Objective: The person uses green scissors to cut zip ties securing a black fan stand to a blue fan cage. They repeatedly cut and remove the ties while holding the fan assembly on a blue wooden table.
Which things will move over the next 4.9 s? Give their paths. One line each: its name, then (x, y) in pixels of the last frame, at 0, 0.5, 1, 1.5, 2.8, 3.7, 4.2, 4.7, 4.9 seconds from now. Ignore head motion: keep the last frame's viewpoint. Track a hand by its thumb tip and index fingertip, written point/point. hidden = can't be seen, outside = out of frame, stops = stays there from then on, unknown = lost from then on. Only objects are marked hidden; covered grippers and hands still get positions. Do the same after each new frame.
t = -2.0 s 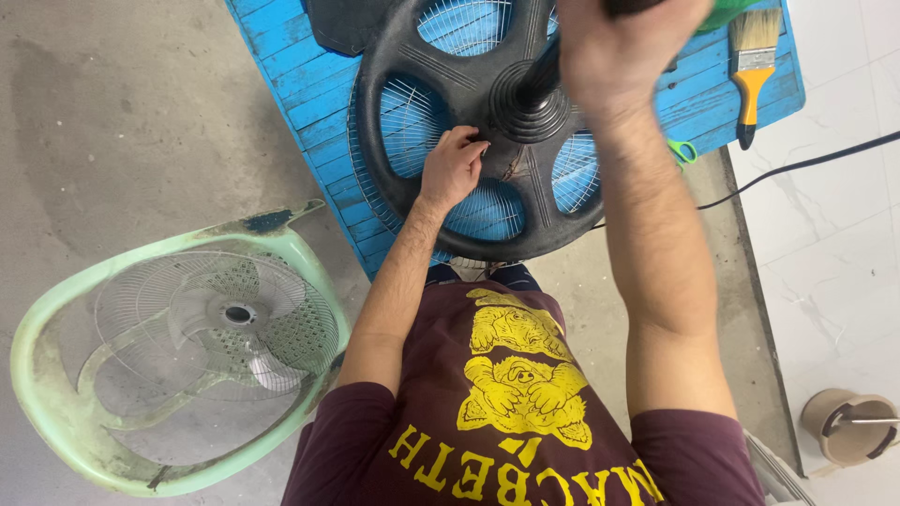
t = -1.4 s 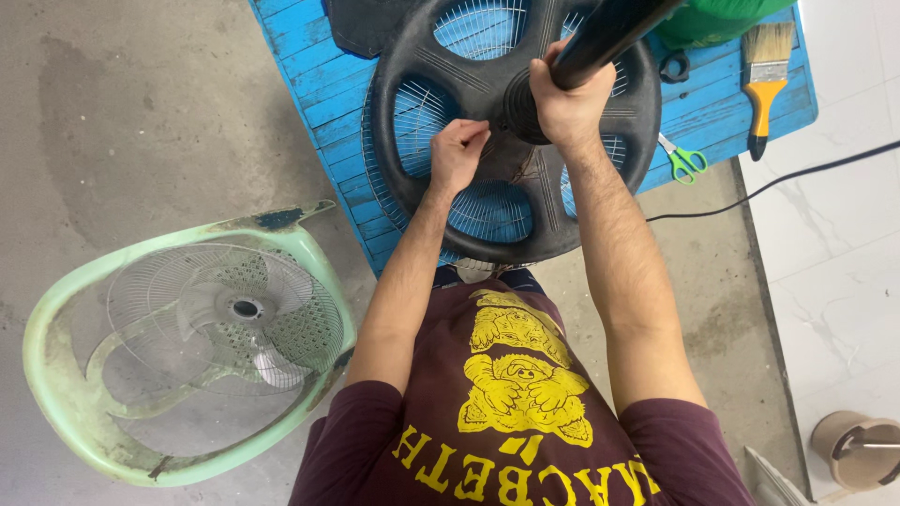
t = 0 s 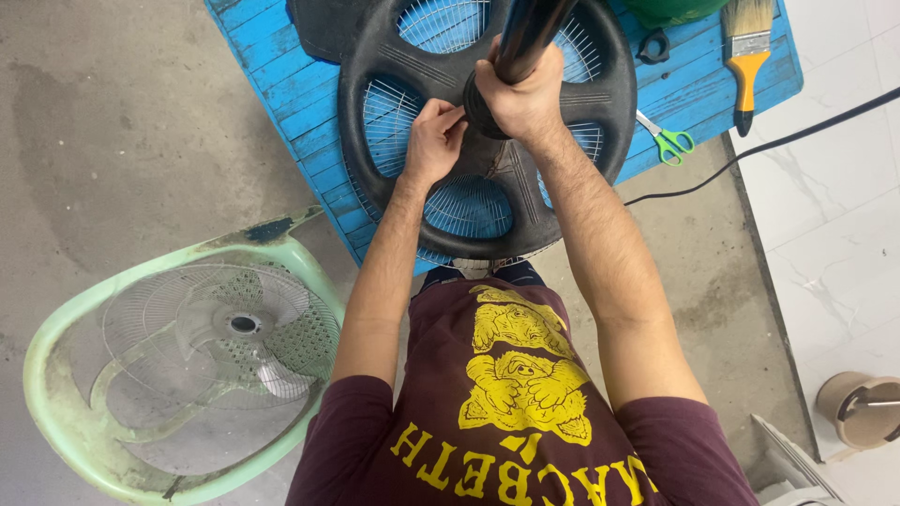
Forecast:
green-handled scissors: (667, 141) (667, 141) (667, 141) (667, 141) (667, 141) (667, 141) (667, 141) (667, 141) (668, 119)
black fan stand with round base: (487, 110) (482, 107) (487, 110) (494, 108) (492, 105) (491, 112) (487, 110) (528, 124) (530, 122)
black ribbed pole collar: (489, 104) (486, 101) (495, 104) (495, 103) (502, 86) (530, 87) (531, 65) outside outside
left hand: (466, 121)/(466, 106) (474, 125)/(472, 119) (468, 121)/(470, 111) (475, 122)/(427, 98) (481, 113)/(429, 108) (548, 109)/(453, 37) (539, 86)/(484, 22) outside outside
right hand: (483, 66)/(494, 75) (485, 63)/(495, 65) (496, 70)/(508, 64) (485, 67)/(503, 69) (551, 79)/(547, 65) (517, 94)/(534, 81) (516, 84)/(519, 73) (538, 234)/(522, 208) (656, 143)/(673, 136)

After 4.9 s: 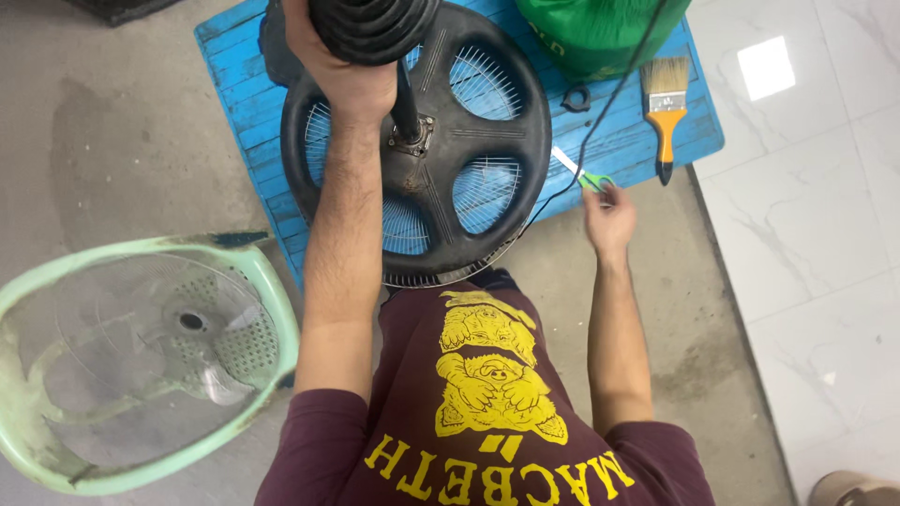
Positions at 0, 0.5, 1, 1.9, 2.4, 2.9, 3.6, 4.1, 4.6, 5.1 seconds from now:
green-handled scissors: (585, 176) (619, 172) (572, 37) outside outside outside outside (482, 6) (482, 21) (488, 28)
black fan stand with round base: (415, 141) (427, 121) (439, 76) (452, 71) (466, 49) (481, 25) (479, 51) (476, 55) (474, 59) (480, 73)
black ribbed pole collar: (373, 21) outside outside (362, 26) (352, 1) outside outside outside (380, 7) (386, 44)
left hand: (399, 15)/outside outside outside (346, 32)/(295, 34) unknown
right hand: (578, 196)/(594, 192) (612, 164)/(642, 168) (579, 21)/(587, 16) outside outside (484, 2)/outside (487, 11)/outside outside outside (514, 15)/outside

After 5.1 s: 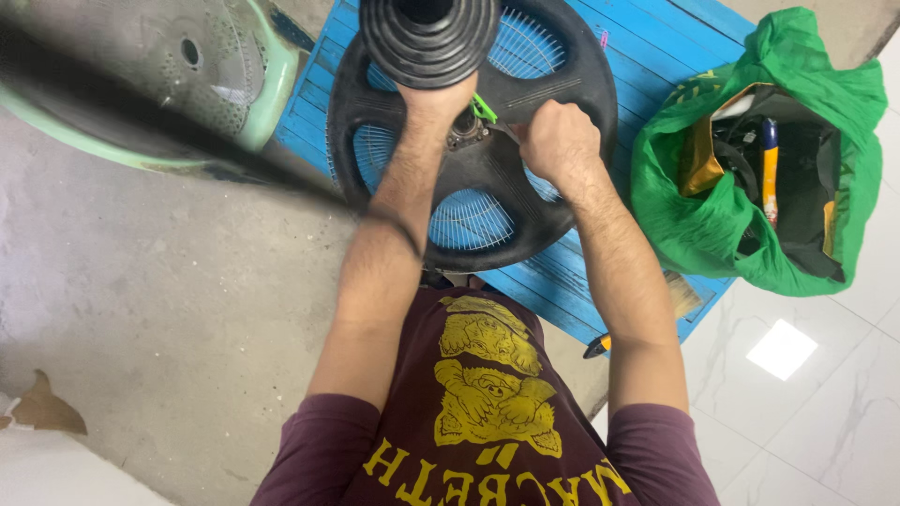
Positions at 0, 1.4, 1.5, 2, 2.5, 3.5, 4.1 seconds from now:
green-handled scissors: (492, 119) (512, 99) (545, 67) (506, 102) (496, 96) (475, 91) (468, 92)
black ribbed pole collar: (429, 34) (421, 27) (419, 31) (380, 46) (418, 48) stops
left hand: (464, 50)/(458, 19) (456, 56)/(458, 31) (455, 56)/(457, 31) (412, 70)/(416, 49) (444, 78)/(443, 64) (451, 74)/(444, 69) (453, 77)/(444, 67)
right hand: (515, 132)/(540, 135) (541, 90)/(560, 102) (583, 70)/(586, 92) (536, 120)/(538, 134) (515, 97)/(528, 90) (501, 89)/(510, 81) (489, 110)/(501, 102)

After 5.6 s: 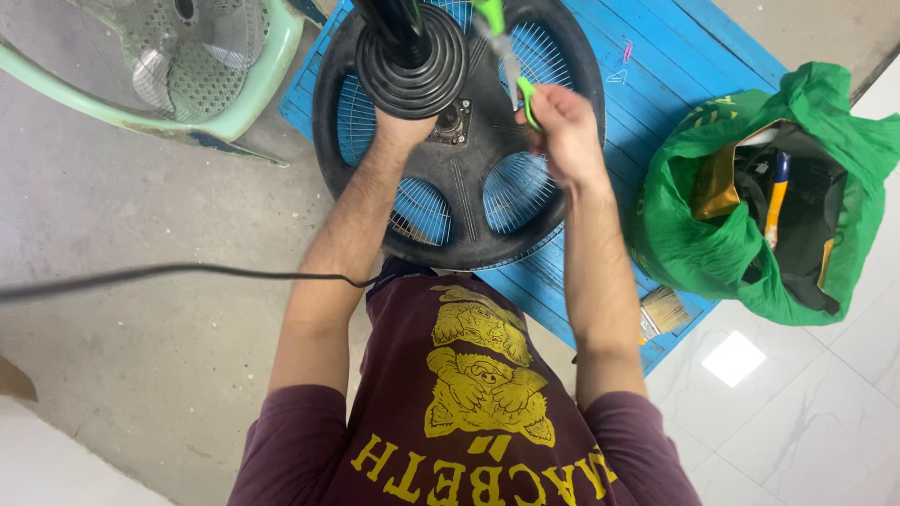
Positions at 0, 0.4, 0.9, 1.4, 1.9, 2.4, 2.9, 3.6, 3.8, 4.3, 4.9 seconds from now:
green-handled scissors: (508, 59) (489, 69) (503, 56) (484, 100) (462, 143) (456, 124) (457, 124) (504, 143) (501, 150) (511, 153) (509, 169)
black fan stand with round base: (458, 126) (477, 146) (477, 140) (475, 143) (474, 143) (476, 132) (470, 134) (453, 144) (450, 151) (456, 144) (456, 183)
black ribbed pole collar: (412, 65) (433, 73) (432, 74) (436, 80) (432, 74) (457, 79) (439, 79) (390, 67) (416, 78) (429, 126) (419, 144)
left hand: (456, 98)/(441, 74) (463, 105)/(447, 77) (466, 108)/(449, 74) (470, 113)/(451, 75) (477, 116)/(453, 70) (355, 204)/(360, 214) (433, 135)/(393, 101) (434, 97)/(412, 59) (435, 108)/(417, 71) (457, 167)/(447, 126) (435, 168)/(421, 128)
right hand: (527, 98)/(515, 102) (485, 127)/(484, 113) (474, 119)/(539, 39) (489, 119)/(499, 57) (454, 158)/(465, 102) (449, 123)/(472, 99) (446, 127)/(461, 105) (497, 166)/(505, 138) (494, 173)/(504, 148) (497, 172)/(512, 153) (498, 189)/(516, 168)

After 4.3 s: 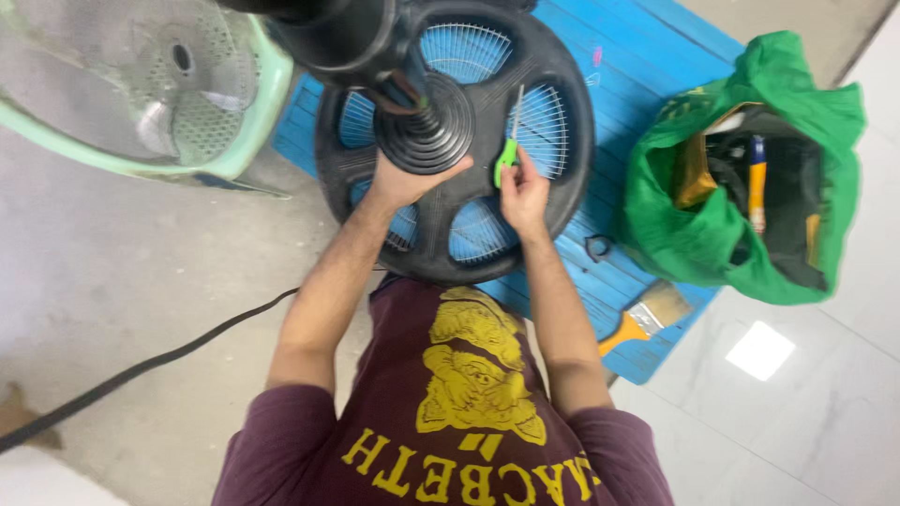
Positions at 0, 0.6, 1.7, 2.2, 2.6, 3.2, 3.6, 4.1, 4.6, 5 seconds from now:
green-handled scissors: (509, 145) (509, 161) (495, 177) (520, 155) (540, 147) (506, 155) (491, 152) (486, 156) (483, 153) hidden
black fan stand with round base: (453, 141) (458, 180) (462, 187) (458, 193) stops
black ribbed pole collar: (423, 126) (417, 147) (433, 166) stops
left hand: (457, 163)/(442, 124) (436, 168)/(416, 131) (454, 191)/(413, 158) (450, 197)/(416, 159) stops
right hand: (498, 166)/(511, 145) (501, 182)/(516, 159) (511, 186)/(504, 170) (560, 140)/(549, 157) (567, 143)/(562, 153) (523, 144)/(523, 142) (505, 142)/(505, 142) (492, 153)/(502, 141) (509, 148)/(503, 144) (493, 175)/(505, 165)

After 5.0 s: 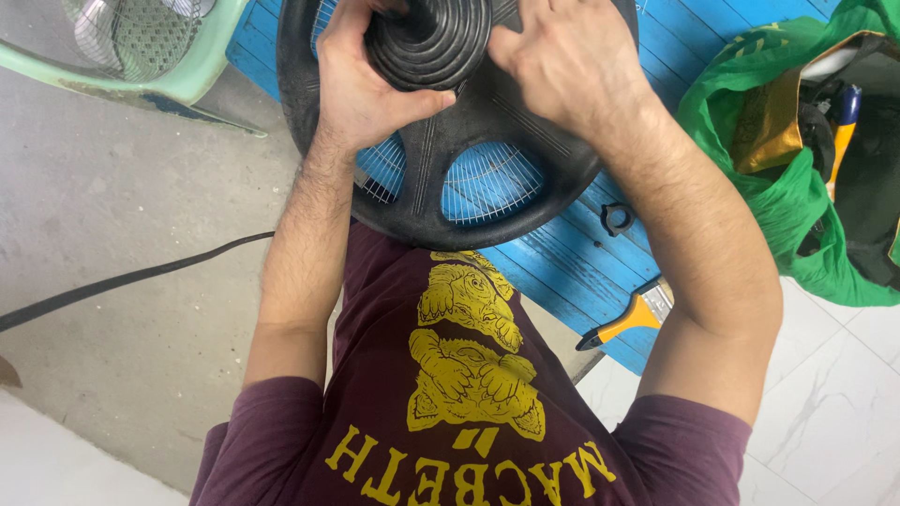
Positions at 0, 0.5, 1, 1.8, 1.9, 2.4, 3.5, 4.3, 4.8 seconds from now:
green-handled scissors: hidden hidden hidden (518, 30) (515, 32) (509, 29) (504, 42) hidden hidden
right hand: (508, 62)/(526, 49) (487, 60)/(497, 37) (498, 56)/outside (525, 29)/(539, 14) (522, 35)/(536, 20) (509, 41)/(527, 16) (499, 81)/(526, 57) (497, 84)/(535, 69) (497, 28)/(491, 3)

